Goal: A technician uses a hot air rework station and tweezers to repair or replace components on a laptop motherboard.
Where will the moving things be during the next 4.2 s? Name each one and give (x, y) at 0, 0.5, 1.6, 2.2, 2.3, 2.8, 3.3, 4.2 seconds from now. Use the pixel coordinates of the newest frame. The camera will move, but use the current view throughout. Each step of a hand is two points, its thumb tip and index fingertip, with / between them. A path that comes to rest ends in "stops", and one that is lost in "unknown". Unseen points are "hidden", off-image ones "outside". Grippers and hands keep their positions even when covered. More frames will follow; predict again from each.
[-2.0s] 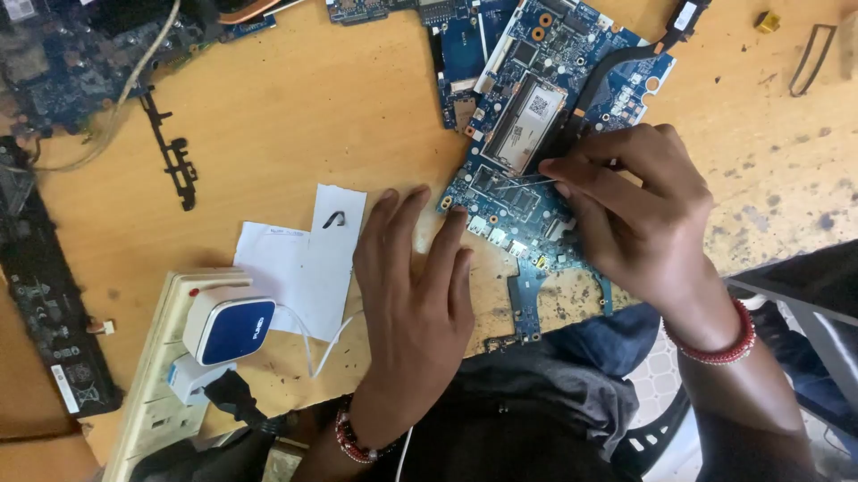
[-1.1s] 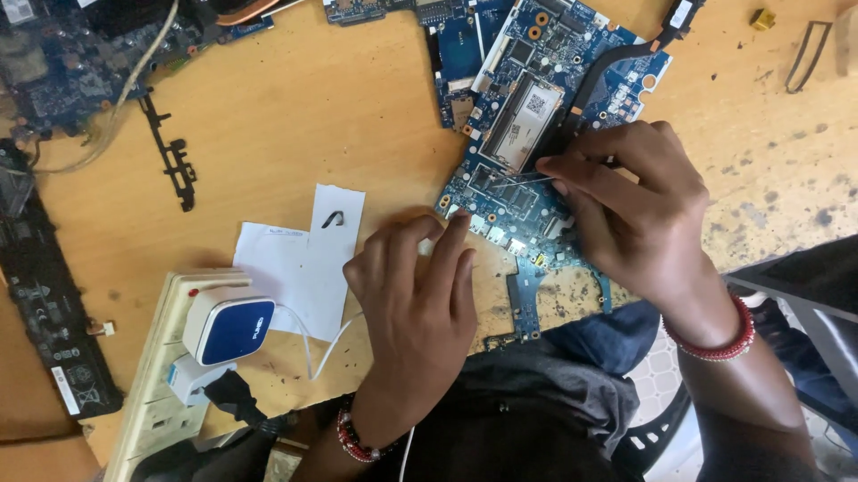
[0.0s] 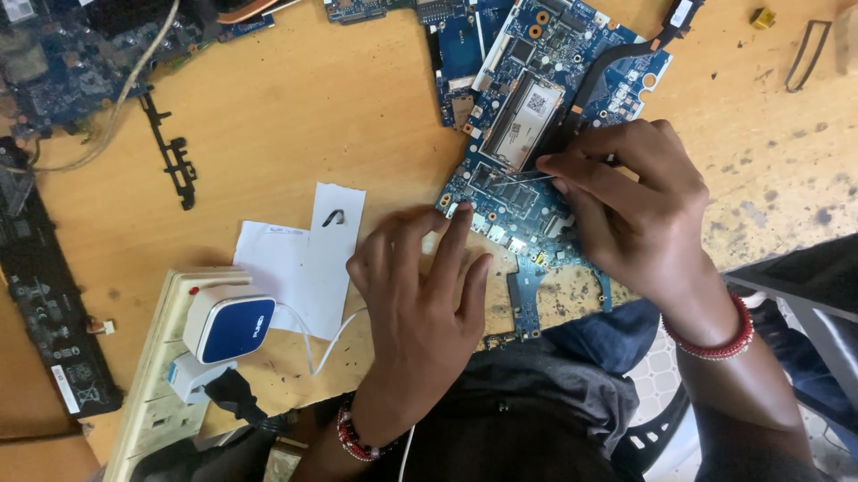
left hand: (486, 248)/(467, 213) (488, 250)/(467, 210) (492, 253)/(468, 212) (494, 252)/(469, 213) (493, 253)/(468, 214) (494, 255)/(444, 196) (490, 251)/(431, 193) (493, 254)/(436, 194)

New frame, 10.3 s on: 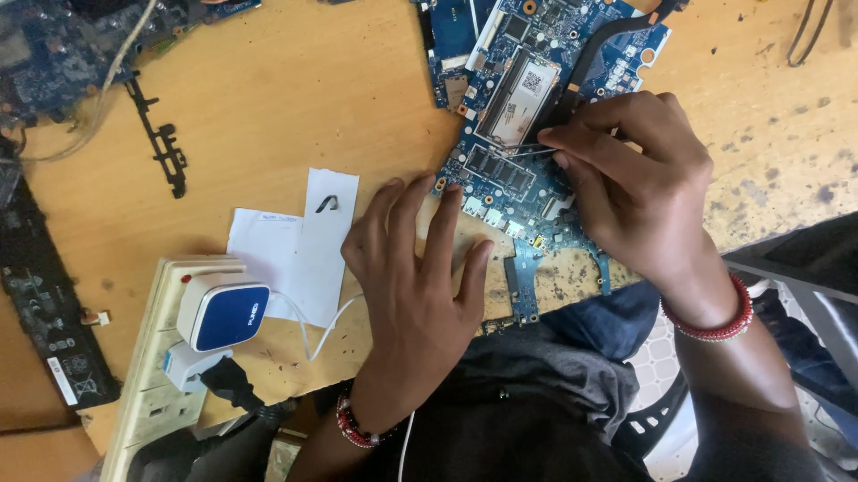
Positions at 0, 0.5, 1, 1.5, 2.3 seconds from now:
metal tweezers: (547, 147) (546, 147) (547, 148) (548, 144) (551, 168)
left hand: (489, 236)/(459, 193) (489, 238)/(459, 192) (488, 238)/(458, 191) (494, 282)/(504, 257) (473, 292)/(467, 257)
right hand: (562, 133)/(547, 136) (562, 133)/(547, 138) (566, 133)/(549, 138) (566, 134)/(550, 135) (550, 196)/(553, 167)

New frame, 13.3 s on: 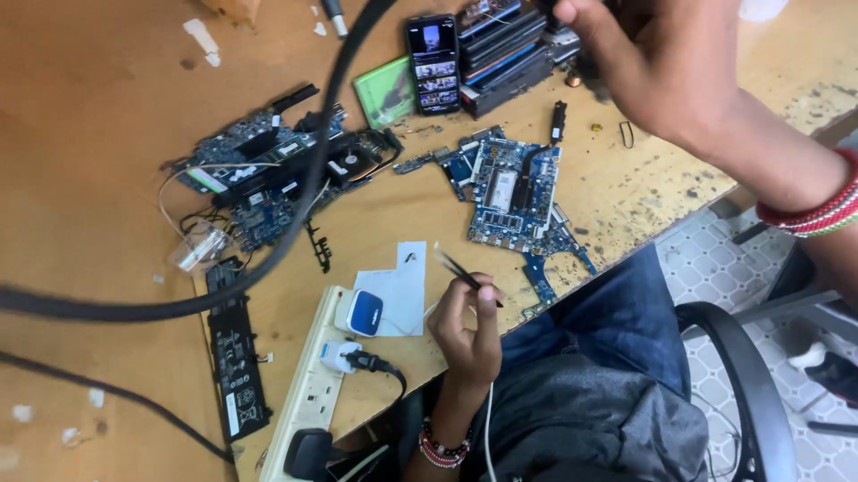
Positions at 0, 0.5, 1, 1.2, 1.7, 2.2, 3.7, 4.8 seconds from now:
metal tweezers: (466, 276) (508, 229) (486, 199) (492, 203) (534, 215) (586, 144) (557, 183) (575, 216)
black hot air gun with hose: (579, 33) (520, 142) (493, 167) (487, 178) (486, 209) (449, 223) (436, 104) (456, 98)
left hand: (485, 289)/(497, 287) (530, 244)/(552, 246) (523, 212)/(538, 217) (524, 213)/(539, 219) (535, 236)/(532, 201) (469, 236)/(446, 225) (444, 137)/(429, 64) (461, 112)/(462, 88)
right hand: (561, 2)/(581, 51) (490, 146)/(487, 127) (477, 167)/(461, 157) (480, 171)/(459, 163) (527, 224)/(521, 211) (573, 164)/(573, 156) (570, 190)/(560, 182) (570, 222)/(570, 213)

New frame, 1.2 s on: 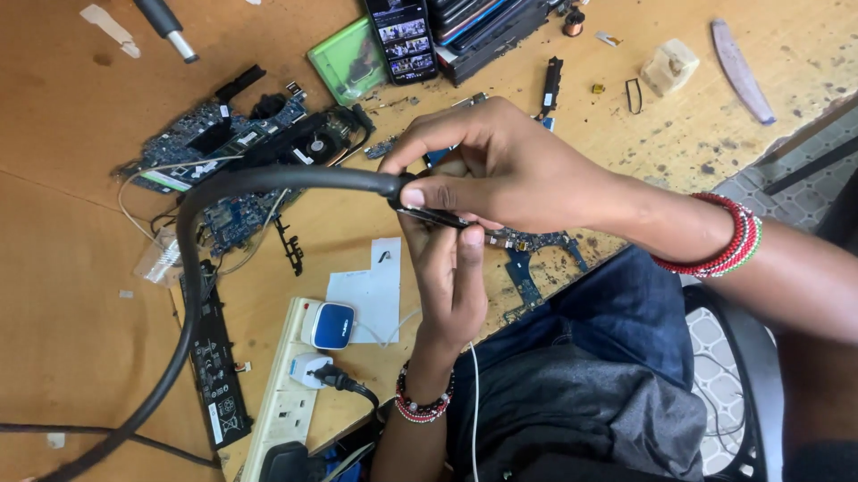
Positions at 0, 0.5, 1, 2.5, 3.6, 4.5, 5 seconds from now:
metal tweezers: (437, 217) (474, 241) (543, 144) (535, 166) (555, 204) (525, 202) (521, 210)
black hot air gun with hose: (422, 194) (428, 226) (360, 270) (352, 109) (377, 98) stops
left hand: (468, 234)/(496, 228) (483, 258)/(484, 213) (389, 281)/(352, 277) (366, 149)/(337, 58) (381, 118)/(387, 82) (388, 122)/(380, 97) (395, 116)/(384, 92)
right hand: (405, 195)/(381, 185) (465, 254)/(461, 236) (527, 169)/(530, 158) (548, 176)/(539, 164) (549, 211)/(550, 200) (522, 205)/(516, 200) (519, 212)/(512, 205)

